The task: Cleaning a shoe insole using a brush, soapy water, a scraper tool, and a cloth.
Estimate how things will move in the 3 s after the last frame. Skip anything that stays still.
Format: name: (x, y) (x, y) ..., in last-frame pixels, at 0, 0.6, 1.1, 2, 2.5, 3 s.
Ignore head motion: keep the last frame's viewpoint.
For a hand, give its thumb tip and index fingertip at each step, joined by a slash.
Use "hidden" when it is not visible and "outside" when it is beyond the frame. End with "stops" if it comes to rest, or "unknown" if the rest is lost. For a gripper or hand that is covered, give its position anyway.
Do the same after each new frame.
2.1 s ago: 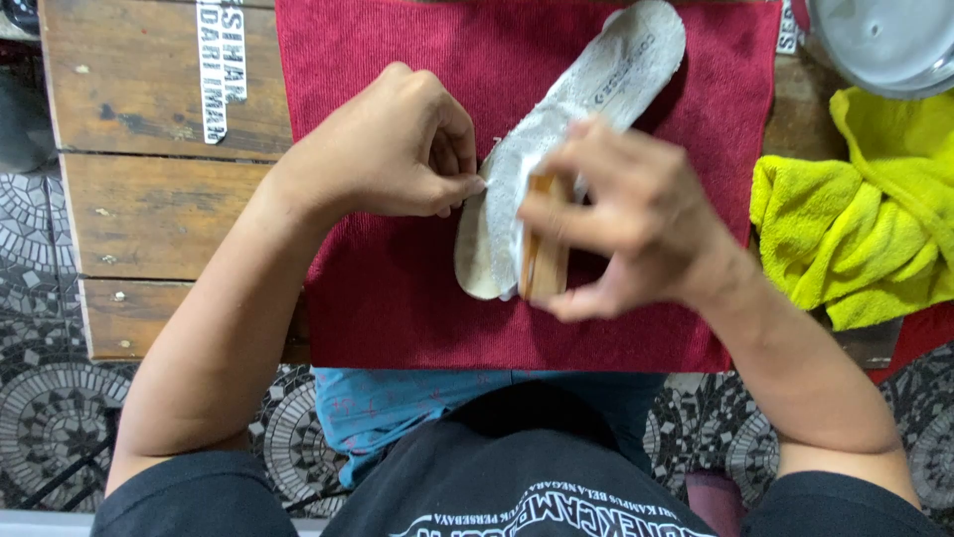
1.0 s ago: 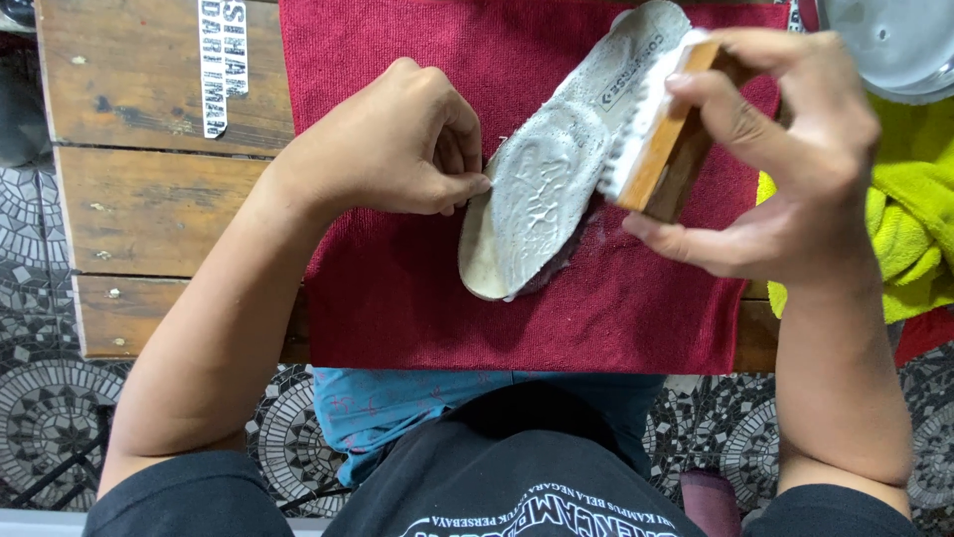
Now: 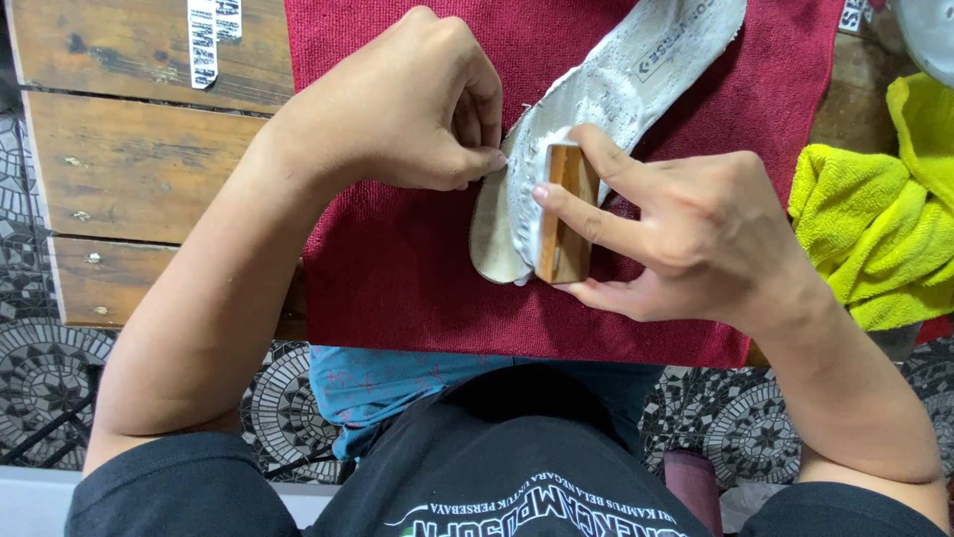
wooden scrub brush: (563, 212) (628, 156) (595, 184) hidden hidden outside
white Converse insole: (593, 116) (588, 119) (595, 104) (614, 120) (575, 135) (570, 140)
left hand: (482, 158)/(481, 155) (484, 162)/(483, 157) (485, 160)/(485, 155) (520, 154)/(502, 156) (506, 170)/(485, 169) (505, 175)/(484, 174)
right hand: (557, 257)/(535, 193) (594, 215)/(623, 134) (582, 261)/(594, 156) unknown

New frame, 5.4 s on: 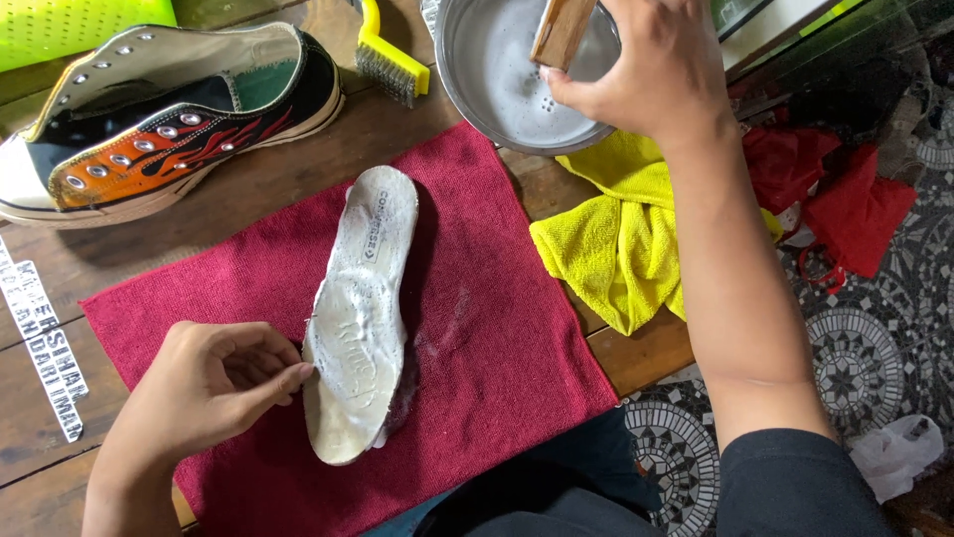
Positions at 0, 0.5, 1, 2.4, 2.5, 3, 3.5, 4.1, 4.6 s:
wooden scrub brush: hidden hidden (555, 44) (542, 60) (546, 49) (572, 24) outside outside (547, 10)

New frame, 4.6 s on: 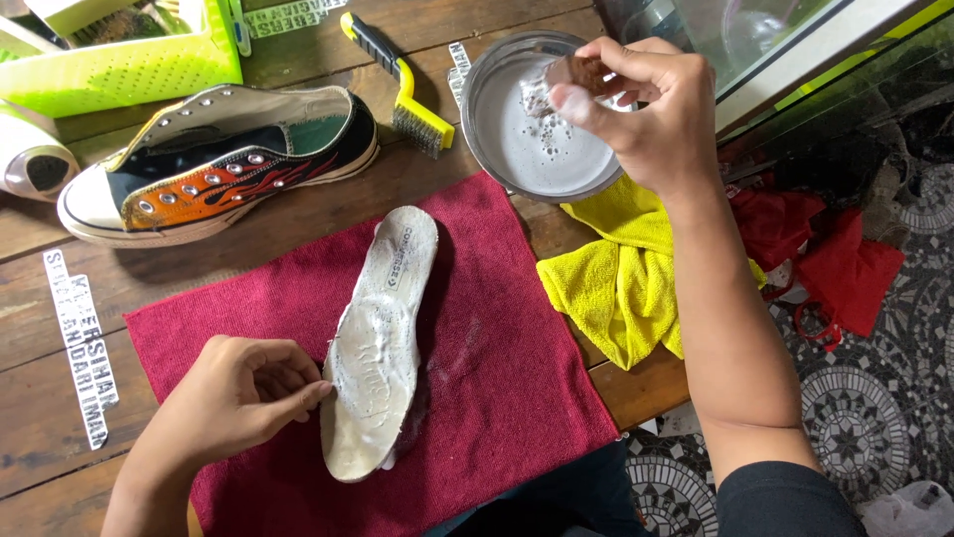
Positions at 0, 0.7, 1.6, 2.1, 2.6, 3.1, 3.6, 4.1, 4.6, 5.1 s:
wooden scrub brush: (560, 84) (572, 94) (573, 90) (580, 99) (480, 222) (338, 395) (342, 388) (333, 401) (325, 381) (342, 387)
white Converse insole: (379, 343) (379, 338) (377, 308) (373, 312) (370, 307) (350, 303) stops
left hand: (330, 390)/(319, 398) (330, 390)/(319, 398) (319, 342)/(311, 359) (310, 379)/(296, 390) (316, 388)/(284, 407) (325, 385)/(276, 413) (321, 384)/(279, 415) (319, 387)/(275, 418) stops
right hand: (559, 95)/(575, 53) (547, 112)/(569, 60) (580, 85)/(588, 85) (584, 95)/(607, 73) unknown

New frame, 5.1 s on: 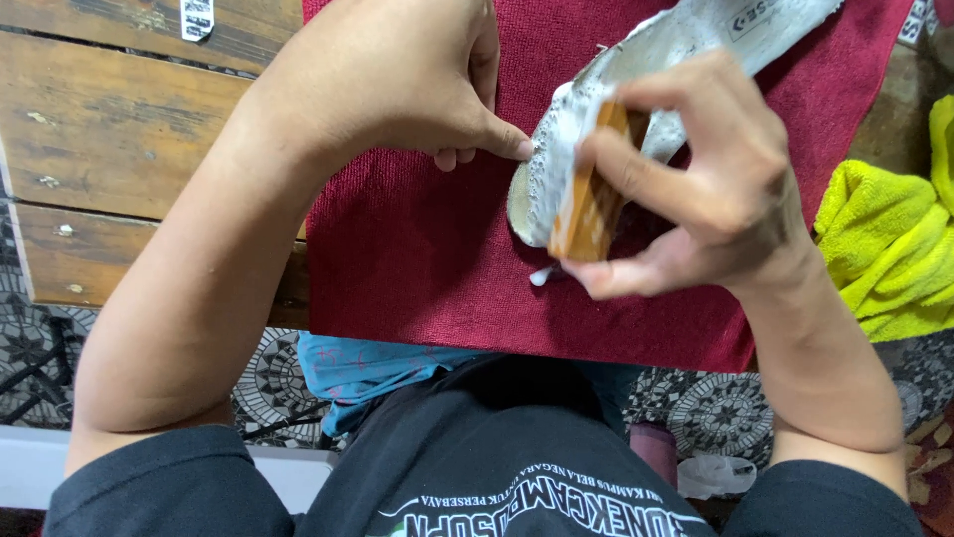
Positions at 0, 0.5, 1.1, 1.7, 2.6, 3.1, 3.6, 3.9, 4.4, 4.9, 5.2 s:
wooden scrub brush: (593, 179) (557, 218) (574, 175) (541, 213) (599, 146) (605, 184) (577, 193) (613, 181) (582, 192) (621, 143) (621, 181)
white Converse insole: (650, 63) (650, 81) (647, 68) (649, 78) (648, 81) (648, 79) (666, 65) (663, 70) (668, 69) (670, 80) (657, 76)
left hand: (519, 151)/(450, 157) (508, 154)/(448, 164) (508, 167)/(458, 164) (503, 163)/(458, 169) (511, 169)/(462, 163) (512, 166)/(466, 159) (520, 167)/(467, 161) (523, 169)/(472, 161) (523, 170)/(469, 163) (523, 170)/(474, 158) (524, 174)/(471, 154)
right hand: (550, 257)/(584, 149) (527, 280)/(557, 178) (518, 251)/(574, 143) (507, 274)/(538, 173) (536, 207)/(602, 109) (554, 229)/(616, 136) (529, 254)/(584, 147) (559, 231)/(629, 125) (535, 245)/(588, 138) (558, 204)/(623, 104) (573, 233)/(617, 124)

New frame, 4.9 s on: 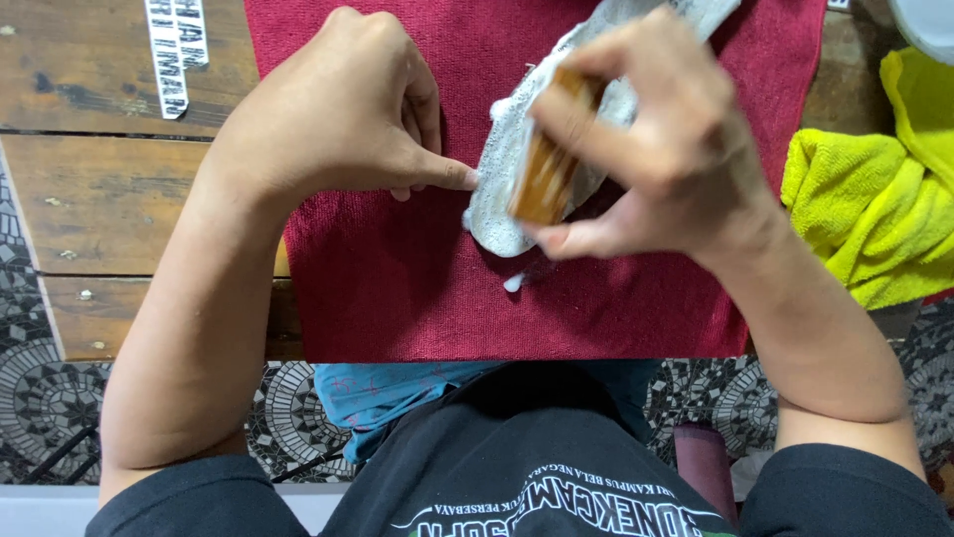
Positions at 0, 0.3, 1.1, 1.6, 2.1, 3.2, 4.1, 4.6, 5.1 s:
wooden scrub brush: (555, 146) (565, 182) (557, 178) (565, 132) (546, 187) (579, 123) (542, 194) (514, 183) (537, 157)
white Converse insole: (593, 82) (580, 81) (573, 76) (574, 74) (575, 72) (579, 64) (583, 75) (575, 64) (573, 66)
right hand: (511, 211)/(547, 112) (532, 236)/(549, 130) (520, 244)/(542, 139) (507, 207)/(553, 93) (493, 249)/(540, 137) (513, 199)/(578, 83) (507, 245)/(541, 148) (478, 250)/(504, 142) (490, 217)/(521, 117)

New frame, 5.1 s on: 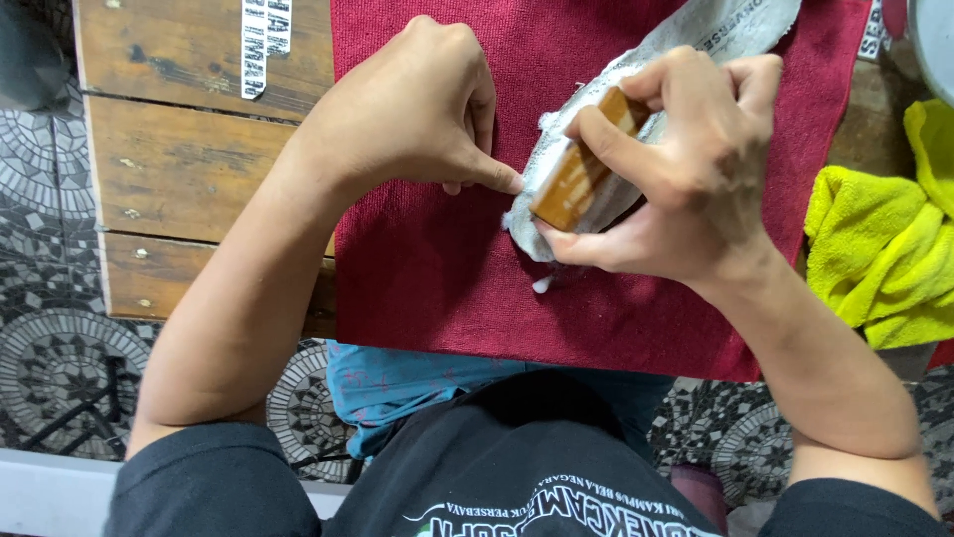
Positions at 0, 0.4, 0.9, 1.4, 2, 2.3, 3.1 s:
wooden scrub brush: (584, 161) (584, 158) (591, 176) (574, 197) (571, 182) (566, 192) (552, 197)
white Converse insole: (626, 81) (637, 83) (632, 83) (638, 85) (649, 78) stops
right hand: (533, 216)/(574, 123) (528, 220)/(570, 122) (536, 238)/(577, 144) (534, 246)/(566, 156) (537, 243)/(566, 142) (534, 246)/(566, 149) (527, 249)/(541, 158)

